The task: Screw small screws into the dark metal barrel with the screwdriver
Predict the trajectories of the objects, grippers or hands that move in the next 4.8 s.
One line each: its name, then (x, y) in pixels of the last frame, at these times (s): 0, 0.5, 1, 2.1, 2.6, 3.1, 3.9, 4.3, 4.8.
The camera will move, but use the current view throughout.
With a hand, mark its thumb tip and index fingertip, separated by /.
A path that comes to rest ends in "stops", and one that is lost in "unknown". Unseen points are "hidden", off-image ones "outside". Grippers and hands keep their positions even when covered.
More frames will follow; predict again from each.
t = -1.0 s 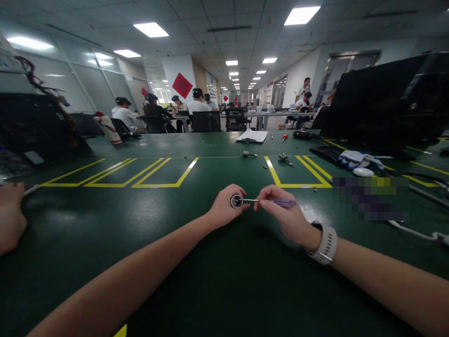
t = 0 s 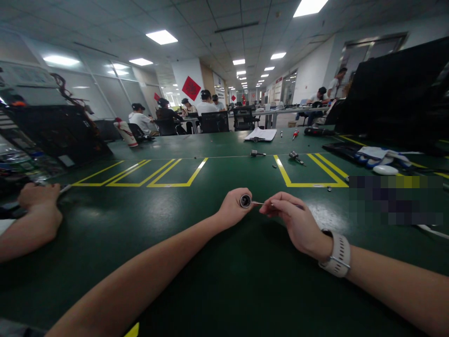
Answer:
dark metal barrel: (245, 200) (246, 202) (248, 205) (247, 201) (251, 208) (249, 205) (252, 209) (250, 207) (247, 205)
purple-handled screwdriver: (279, 205) (278, 206) (280, 205) (285, 205) (287, 208) (288, 208) (291, 218) (281, 217) (280, 208)
left hand: (256, 204)/(249, 205) (256, 204)/(250, 206) (257, 205)/(251, 207) (258, 206)/(251, 205) (261, 214)/(255, 212) (259, 210)/(252, 209) (265, 216)/(256, 214) (260, 212)/(253, 211) (258, 208)/(251, 208)
right hand: (271, 201)/(266, 206) (272, 199)/(268, 203) (275, 199)/(271, 203) (279, 202)/(279, 209) (282, 201)/(282, 209) (285, 201)/(286, 209) (278, 210)/(284, 222) (269, 212)/(270, 221) (274, 203)/(275, 210)

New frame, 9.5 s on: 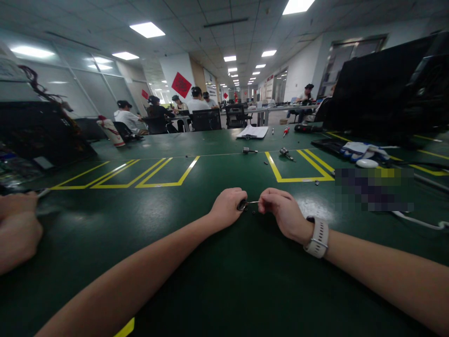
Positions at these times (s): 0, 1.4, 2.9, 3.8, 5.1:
dark metal barrel: (241, 205) (241, 203) (241, 202) (230, 191) (229, 204)
purple-handled screwdriver: (269, 201) (268, 199) (267, 201) (267, 193) (299, 269)
left hand: (244, 204)/(243, 207) (244, 203)/(243, 206) (242, 201)/(242, 205) (237, 192)/(233, 194) (244, 207)/(242, 203)
right hand: (262, 197)/(263, 205) (263, 194)/(264, 202) (265, 194)/(269, 203) (256, 194)/(255, 194) (292, 279)/(293, 291)

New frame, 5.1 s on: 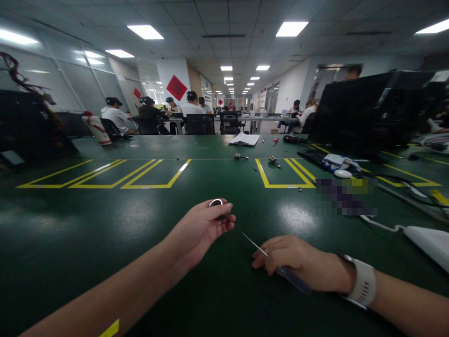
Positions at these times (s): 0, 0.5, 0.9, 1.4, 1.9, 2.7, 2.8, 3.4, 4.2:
dark metal barrel: (217, 205) (228, 209) (233, 215) (234, 218) (241, 231) (242, 240) (242, 240) (237, 233) (238, 232)
purple-handled screwdriver: (277, 265) (291, 223) (287, 234) (286, 238) (288, 262) (282, 277) (281, 277) (280, 236) (280, 234)
small dark screw: hidden (263, 261) (263, 261) (262, 257) (247, 231) hidden hidden hidden hidden
left hand: (231, 208)/(230, 204) (230, 216)/(231, 203) (233, 219)/(233, 205) (236, 223)/(237, 208) (243, 235)/(246, 219) (246, 238)/(251, 229) (246, 238)/(252, 229) (241, 231)/(244, 222) (240, 230)/(244, 222)
right hand: (270, 275)/(271, 285) (283, 226)/(273, 227) (278, 234)/(277, 243) (273, 241)/(276, 254) (278, 261)/(264, 253) (272, 273)/(254, 262) (271, 274)/(253, 262) (272, 233)/(273, 243) (269, 232)/(269, 241)

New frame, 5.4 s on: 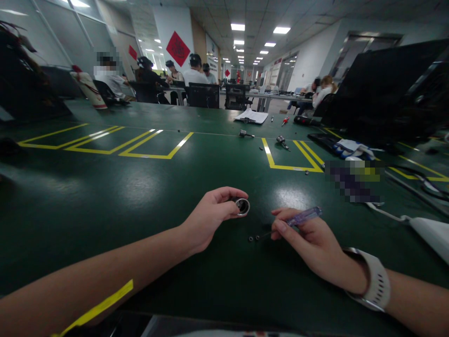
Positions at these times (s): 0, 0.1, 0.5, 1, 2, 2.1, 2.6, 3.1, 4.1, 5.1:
dark metal barrel: (242, 207) (242, 207) (242, 207) (245, 210) (246, 215) (246, 215) (246, 216) (247, 218) (244, 201) (254, 218)
purple-handled screwdriver: (290, 223) (290, 222) (287, 218) (298, 258) (287, 258) (286, 257) (286, 256) (288, 256) (282, 250) (295, 252)
small dark screw: (257, 238) (258, 238) (259, 237) (250, 215) hidden hidden hidden hidden hidden hidden
small dark screw: (251, 239) (251, 239) (251, 239) (251, 239) (251, 239) (251, 239) (251, 239) (251, 239) (249, 230) (255, 216)
left hand: (243, 209)/(248, 196) (244, 209)/(249, 196) (244, 210)/(248, 197) (247, 213)/(251, 199) (251, 214)/(253, 205) (252, 214)/(253, 205) (252, 215)/(255, 207) (253, 216)/(255, 208) (248, 205)/(244, 192) (255, 218)/(255, 210)
right hand: (277, 223)/(274, 233) (276, 223)/(273, 232) (274, 219)/(271, 228) (281, 250)/(267, 244) (273, 249)/(260, 245) (272, 249)/(258, 243) (273, 248)/(260, 241) (276, 249)/(262, 244) (271, 248)/(263, 249) (276, 242)/(263, 237)

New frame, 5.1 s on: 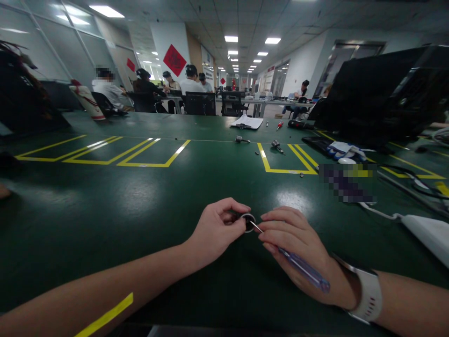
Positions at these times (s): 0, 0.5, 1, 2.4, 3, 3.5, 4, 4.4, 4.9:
dark metal barrel: (248, 223) (245, 223) (242, 219) (222, 179) stops
purple-handled screwdriver: (286, 254) (286, 257) (288, 244) (242, 187) (243, 186) (244, 186) (244, 186) (246, 180) (244, 180)
left hand: (249, 222)/(249, 214) (245, 221)/(247, 215) (245, 216)/(245, 209) (227, 183)/(224, 182) stops
right hand: (269, 245)/(256, 241) (268, 247)/(255, 243) (271, 241)/(258, 237) (234, 189)/(230, 186) (234, 186)/(229, 187) (234, 187)/(229, 187) (235, 185)/(230, 187) (241, 177)/(238, 180) (240, 177)/(237, 180)

